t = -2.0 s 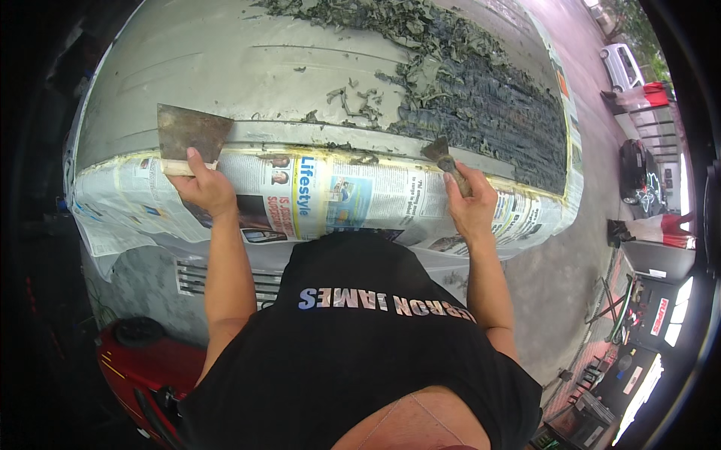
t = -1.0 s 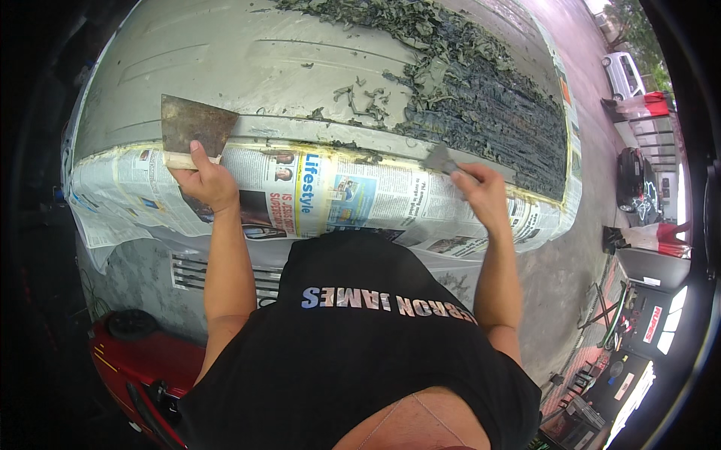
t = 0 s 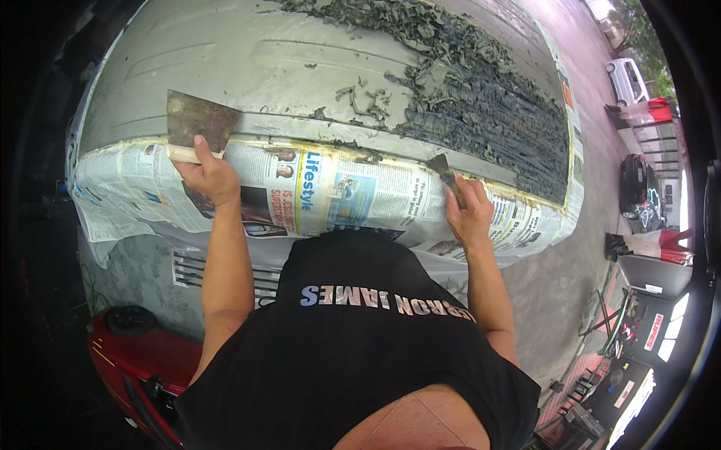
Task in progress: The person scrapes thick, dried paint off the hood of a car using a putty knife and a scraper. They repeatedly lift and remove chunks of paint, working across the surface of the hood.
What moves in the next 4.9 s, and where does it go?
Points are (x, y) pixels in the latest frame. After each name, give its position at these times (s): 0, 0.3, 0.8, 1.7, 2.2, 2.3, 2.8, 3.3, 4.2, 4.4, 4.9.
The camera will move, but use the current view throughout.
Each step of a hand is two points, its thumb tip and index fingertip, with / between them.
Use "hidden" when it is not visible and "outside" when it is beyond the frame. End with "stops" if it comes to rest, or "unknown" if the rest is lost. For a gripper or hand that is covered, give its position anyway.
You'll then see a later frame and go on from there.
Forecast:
narrow putty knife with worn handle: (448, 178) (446, 179) (444, 177) (400, 163) (395, 163) (389, 161) (358, 154) (496, 62) (380, 150) (377, 151) (426, 125)
right hand: (448, 190)/(455, 175) (446, 190)/(455, 175) (444, 188)/(453, 174) (403, 177)/(409, 160) (396, 177)/(403, 159) (389, 175)/(396, 156) (359, 169)/(367, 150) (492, 80)/(495, 72) (384, 165)/(390, 149) (382, 161)/(389, 143) (428, 143)/(434, 124)

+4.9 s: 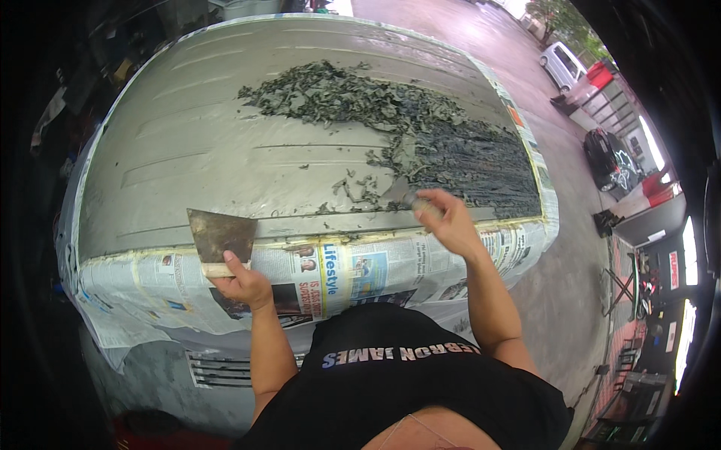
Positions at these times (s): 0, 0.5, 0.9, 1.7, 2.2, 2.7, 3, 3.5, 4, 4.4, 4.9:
narrow putty knife with worn handle: (412, 199) (393, 238) (384, 213) (362, 239) (403, 187) (369, 255) (361, 259) (319, 249) (371, 213) (390, 214) (332, 251)
right hand: (419, 214)/(418, 196) (403, 251)/(399, 235) (393, 224)/(392, 209) (372, 254)/(369, 235) (409, 201)/(414, 188) (388, 274)/(384, 251) (374, 277)/(369, 259) (325, 276)/(324, 260) (369, 220)/(365, 209) (387, 220)/(386, 206) (340, 280)/(333, 266)

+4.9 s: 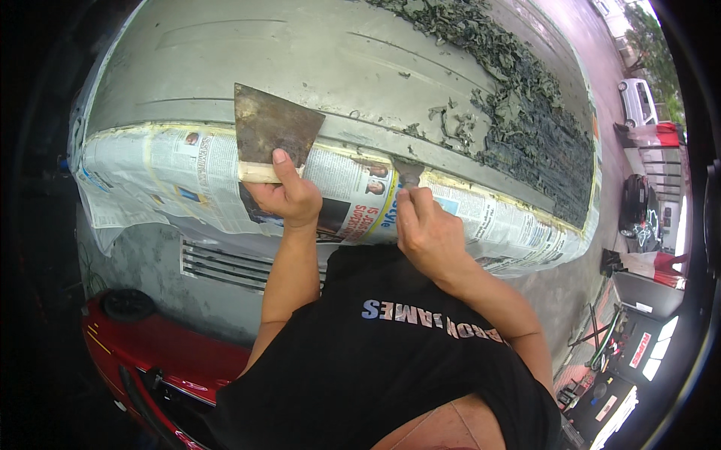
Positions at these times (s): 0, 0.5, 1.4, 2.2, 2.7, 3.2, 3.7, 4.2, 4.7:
narrow putty knife with worn handle: (408, 178) (519, 145) (444, 163) (550, 95) (531, 145) (458, 181) (429, 172) (427, 175) (417, 171)
right hand: (405, 213)/(405, 195) (514, 156)/(519, 143) (448, 194)/(450, 177) (564, 107)/(568, 105) (535, 157)/(540, 141) (463, 204)/(471, 180) (438, 200)/(443, 180) (433, 204)/(436, 181) (423, 200)/(427, 176)

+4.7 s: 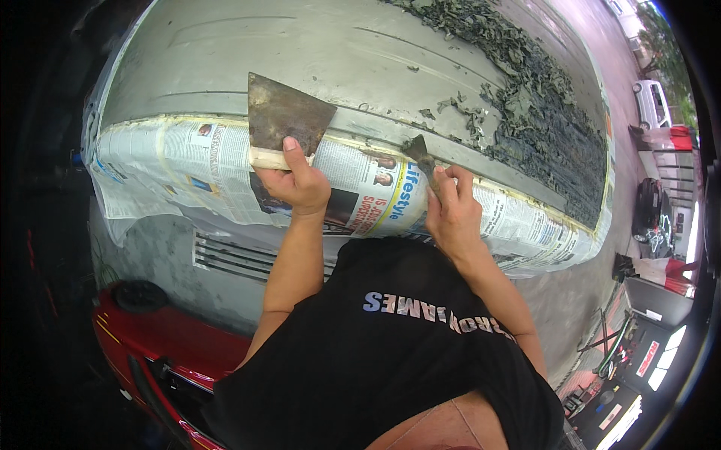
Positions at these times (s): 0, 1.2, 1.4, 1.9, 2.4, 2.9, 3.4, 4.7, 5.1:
wide metal scraper with pale wooden handle: (286, 120) (286, 119) (285, 118) (284, 120) (284, 119) (286, 112) (283, 106) (291, 108) (324, 77)
narrow putty knife with worn handle: (426, 163) (436, 144) (412, 142) (402, 150) (398, 148) (548, 187) (578, 229) (529, 161) (545, 175)
left hand: (288, 141)/(260, 127) (289, 142)/(263, 129) (287, 142)/(262, 130) (288, 143)/(262, 130) (287, 142)/(262, 129) (287, 134)/(267, 123) (261, 105)/(265, 99) (264, 108)/(261, 96) (300, 76)/(299, 64)
right hand: (432, 192)/(435, 168) (434, 173)/(445, 145) (419, 173)/(425, 140) (418, 189)/(410, 157) (416, 186)/(408, 155) (539, 206)/(551, 193) (567, 241)/(575, 235) (528, 172)/(533, 159) (539, 187)/(546, 179)

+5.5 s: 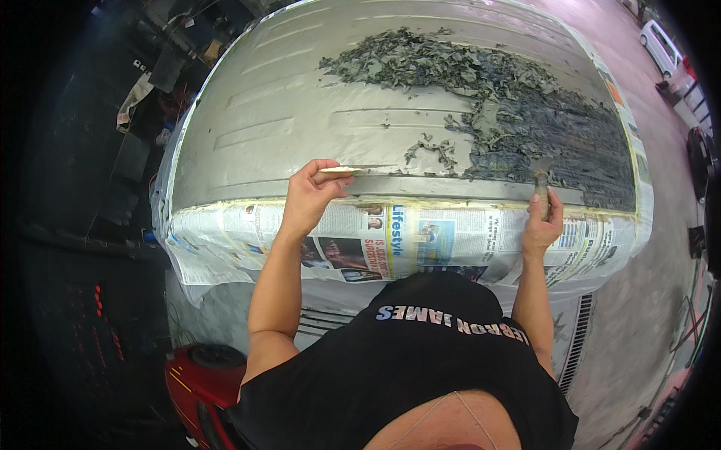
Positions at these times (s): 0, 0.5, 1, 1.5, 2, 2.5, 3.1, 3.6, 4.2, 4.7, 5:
wide metal scraper with pale wooden handle: (347, 170) (361, 173) (378, 173) (391, 184) (397, 183) (445, 161) (447, 185) (461, 163) (478, 185) (503, 170) (484, 77)
left hand: (339, 175)/(339, 168) (341, 174)/(335, 170) (355, 177)/(362, 170) (373, 188)/(374, 183) (379, 186)/(378, 181) (416, 168)/(419, 163) (422, 184)/(421, 184) (437, 161)/(435, 158) (455, 187)/(454, 184) (477, 167)/(477, 164) (468, 84)/(462, 79)
right hand: (535, 197)/(546, 188) (533, 198)/(544, 189) (529, 201)/(541, 192) (528, 203)/(540, 194) (529, 204)/(541, 195) (529, 203)/(542, 194) (528, 204)/(542, 194) (529, 204)/(542, 194) (529, 204)/(542, 195) (537, 207)/(550, 202) (537, 205)/(551, 201)

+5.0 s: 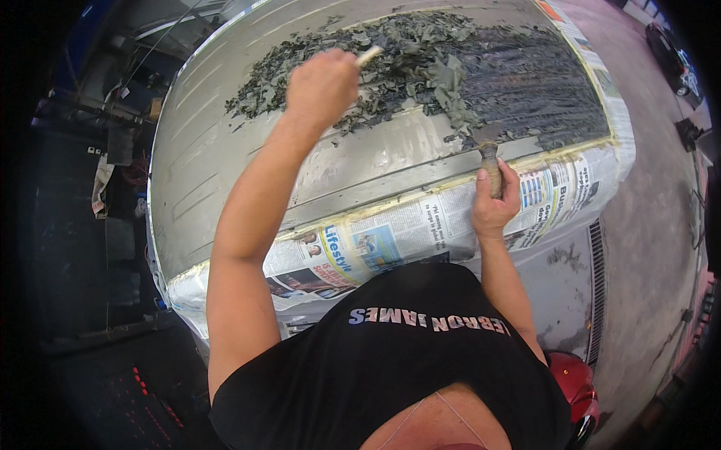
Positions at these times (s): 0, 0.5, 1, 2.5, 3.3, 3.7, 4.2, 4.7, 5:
wide metal scraper with pale wooden handle: (367, 58) (288, 88) (242, 195) (311, 95) (275, 62) (333, 81) (306, 57) (324, 116) (331, 120)
narrow putty knife with worn handle: (489, 155) (484, 154) (483, 134) (402, 70) (373, 86) (381, 78) (391, 76) (403, 69) (331, 74)
left hand: (353, 75)/(345, 72) (290, 101)/(276, 108) (242, 205)/(245, 199) (298, 91)/(312, 102) (265, 67)/(279, 77) (323, 92)/(322, 99) (301, 67)/(303, 76) (298, 128)/(306, 117) (303, 129)/(309, 117)
right hand: (482, 172)/(497, 161) (480, 169)/(494, 158) (485, 141)/(495, 139) (413, 85)/(407, 64) (398, 90)/(383, 77) (383, 89)/(391, 73) (396, 90)/(404, 71) (412, 79)/(420, 69) (342, 73)/(353, 73)

